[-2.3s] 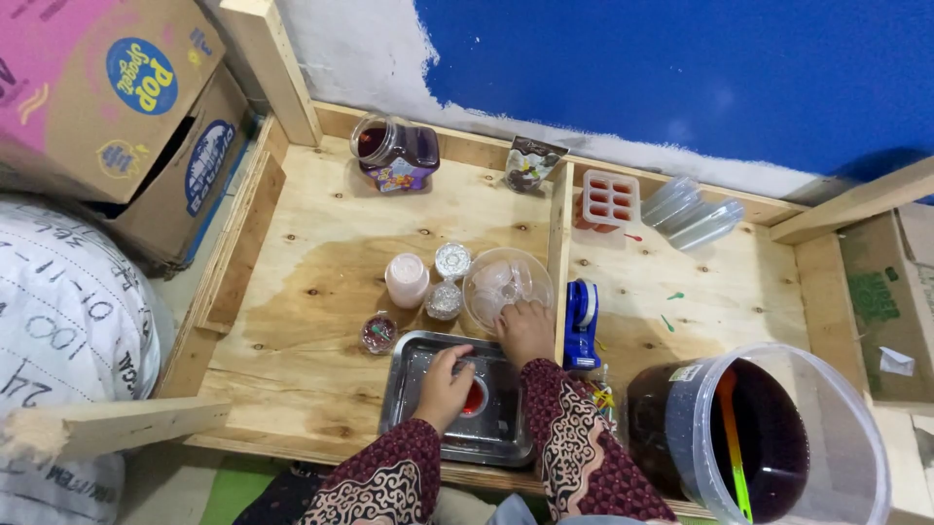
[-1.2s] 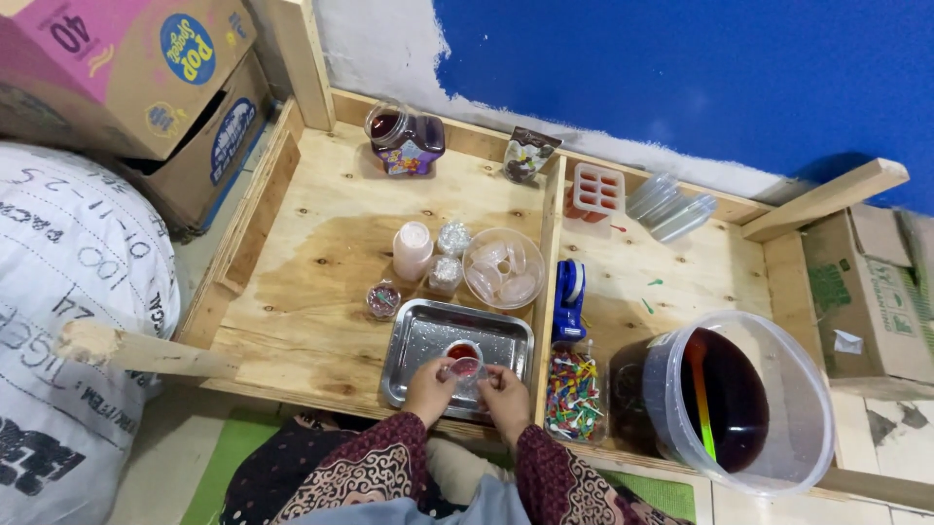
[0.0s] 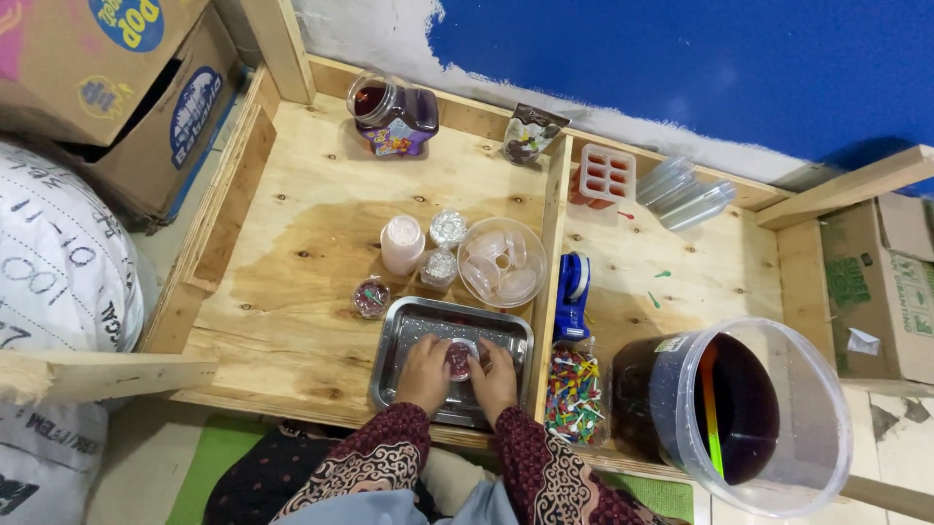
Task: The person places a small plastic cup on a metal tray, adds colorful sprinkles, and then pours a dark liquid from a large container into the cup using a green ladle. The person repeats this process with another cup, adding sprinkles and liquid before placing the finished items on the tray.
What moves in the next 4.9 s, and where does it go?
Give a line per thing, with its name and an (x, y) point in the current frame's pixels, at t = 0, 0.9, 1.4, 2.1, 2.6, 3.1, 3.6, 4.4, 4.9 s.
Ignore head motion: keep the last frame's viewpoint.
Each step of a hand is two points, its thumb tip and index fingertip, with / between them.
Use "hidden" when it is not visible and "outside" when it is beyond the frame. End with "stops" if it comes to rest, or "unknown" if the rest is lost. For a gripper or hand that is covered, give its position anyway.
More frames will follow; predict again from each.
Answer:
left hand: (448, 366)/(450, 342) (455, 381)/(450, 339) (457, 377)/(443, 342) (460, 383)/(447, 344) (452, 368)/(447, 345) (461, 382)/(456, 337) (461, 381)/(455, 337) (458, 380)/(456, 338) (450, 378)/(447, 337)
right hand: (472, 361)/(481, 341) (462, 379)/(473, 341) (460, 377)/(472, 341) (459, 383)/(471, 346) (463, 370)/(465, 341) (463, 369)/(466, 337) (463, 370)/(465, 339) (466, 375)/(476, 348) (461, 381)/(476, 342)

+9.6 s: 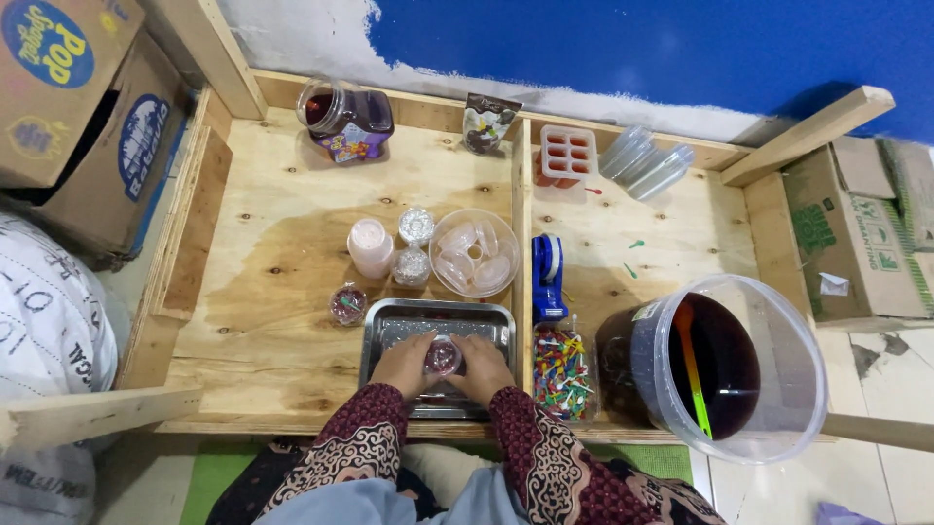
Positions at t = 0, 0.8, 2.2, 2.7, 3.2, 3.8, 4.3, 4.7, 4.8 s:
left hand: (441, 378)/(435, 335) (440, 378)/(430, 335) (427, 380)/(420, 343) (436, 372)/(433, 332) (442, 383)/(436, 344) (553, 432)/(558, 398) (556, 430)/(561, 401) (546, 418)/(548, 401) (548, 415)/(550, 399)
right hand: (444, 377)/(449, 337) (441, 383)/(449, 337) (441, 370)/(449, 337) (443, 369)/(451, 337) (444, 371)/(455, 336) (575, 402)/(571, 385) (586, 408)/(585, 415) (586, 398)/(583, 392) (593, 396)/(586, 382)

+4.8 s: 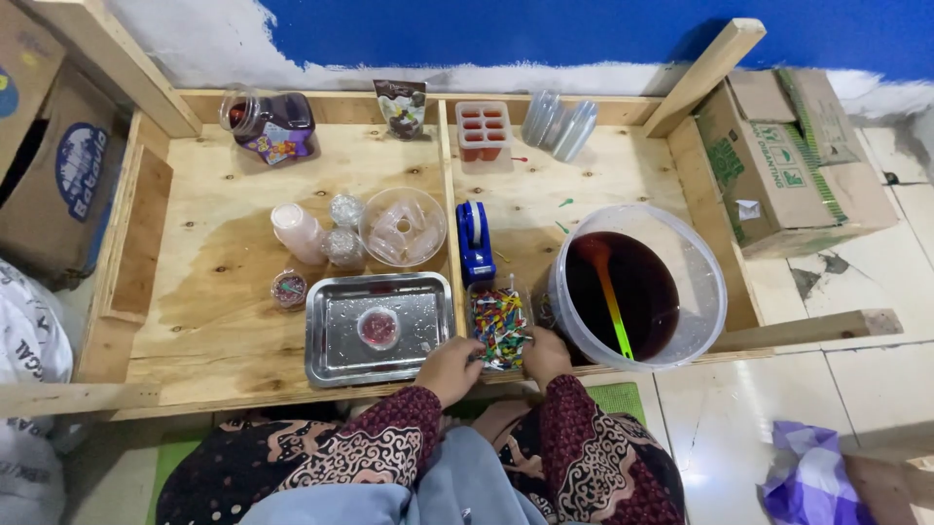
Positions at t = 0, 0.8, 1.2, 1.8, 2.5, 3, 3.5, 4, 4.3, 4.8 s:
tiny green plastic spoon: hidden (430, 369) (393, 360) (371, 323) hidden hidden hidden (372, 320) stops
left hand: (480, 363)/(482, 350) (431, 371)/(434, 380) (391, 369)/(395, 371) (353, 336)/(355, 330) (365, 331)/(366, 316) (368, 332)/(373, 314) (365, 334)/(366, 319) (364, 334)/(367, 319) (362, 330)/(373, 311) (392, 312)/(399, 296)
right hand: (528, 345)/(524, 334) (436, 369)/(434, 368) (409, 357)/(408, 356) (382, 324)/(384, 326) (381, 314)/(382, 315) (385, 329)/(388, 319) (377, 324)/(373, 318) (382, 322)/(380, 315) (395, 321)/(390, 317) (443, 298)/(442, 292)

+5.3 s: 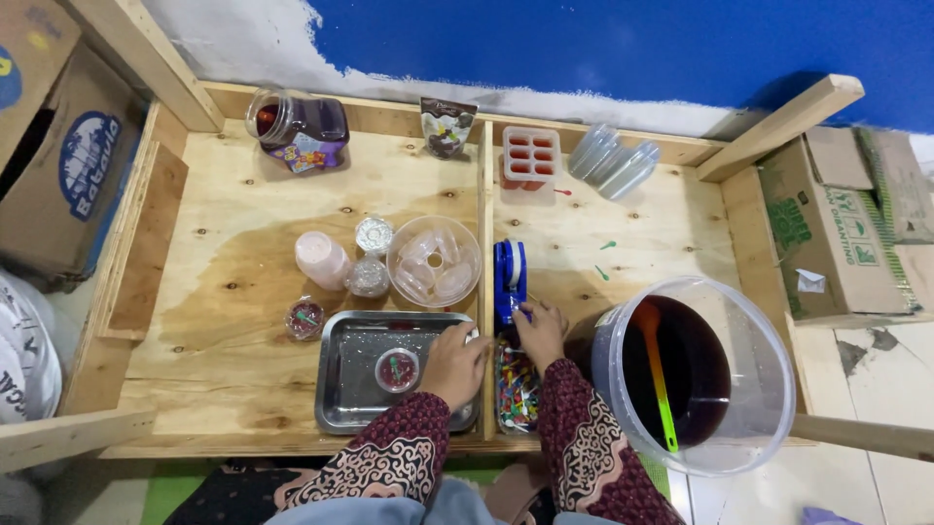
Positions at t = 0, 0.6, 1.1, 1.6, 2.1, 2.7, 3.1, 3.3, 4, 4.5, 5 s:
strip of clear tape: hidden hidden hidden hidden hidden (463, 375) (432, 403) (421, 412) (411, 404) (401, 388) (396, 379)
left hand: (484, 358)/(489, 343) (502, 348)/(505, 320) (498, 355)/(503, 328) (473, 391)/(483, 365) (468, 408)/(477, 380) (447, 384)/(452, 370) (423, 411)/(428, 403) (416, 423)/(418, 416) (404, 407)/(407, 404) (390, 396)/(398, 390) (376, 395)/(384, 382)
right hand: (513, 310)/(520, 305) (517, 310)/(519, 311) (520, 329)/(518, 331) (518, 328)/(515, 330) (526, 350)/(523, 346) (477, 373)/(476, 374) (439, 406)/(438, 399) (430, 414)/(430, 410) (420, 402)/(419, 393) (410, 388)/(410, 388) (409, 376)/(413, 379)

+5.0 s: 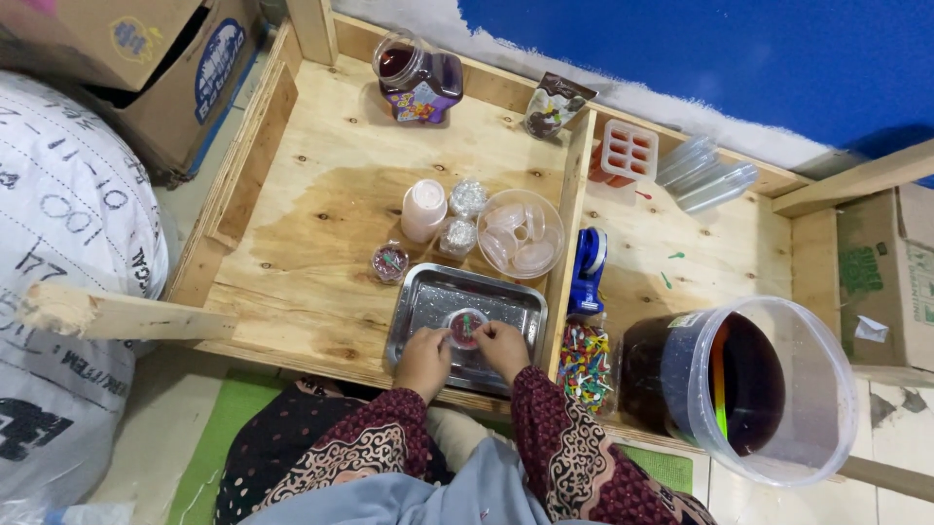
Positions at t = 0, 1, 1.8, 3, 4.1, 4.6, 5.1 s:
small plastic cup of red liquid: (467, 328) (465, 328) (466, 327) (466, 328) (382, 296) stops
clear round plastic lid: (467, 328) (465, 326) (466, 326) (466, 327) (382, 295) stops
tiny green plastic spoon: (467, 327) (466, 322) (467, 323) (466, 325) (378, 294) stops
strip of clear tape: (463, 334) (465, 329) (466, 329) (466, 328) (382, 296) stops
left hand: (445, 345)/(452, 335) (452, 360)/(462, 331) (455, 360)/(463, 332) (461, 331)/(453, 313) (373, 299)/(368, 285) stops
right hand: (475, 335)/(476, 338) (474, 329)/(475, 335) (473, 330)/(490, 331) (479, 328)/(484, 327) (399, 300)/(401, 289) (381, 305)/(391, 293) (386, 305)/(398, 286)

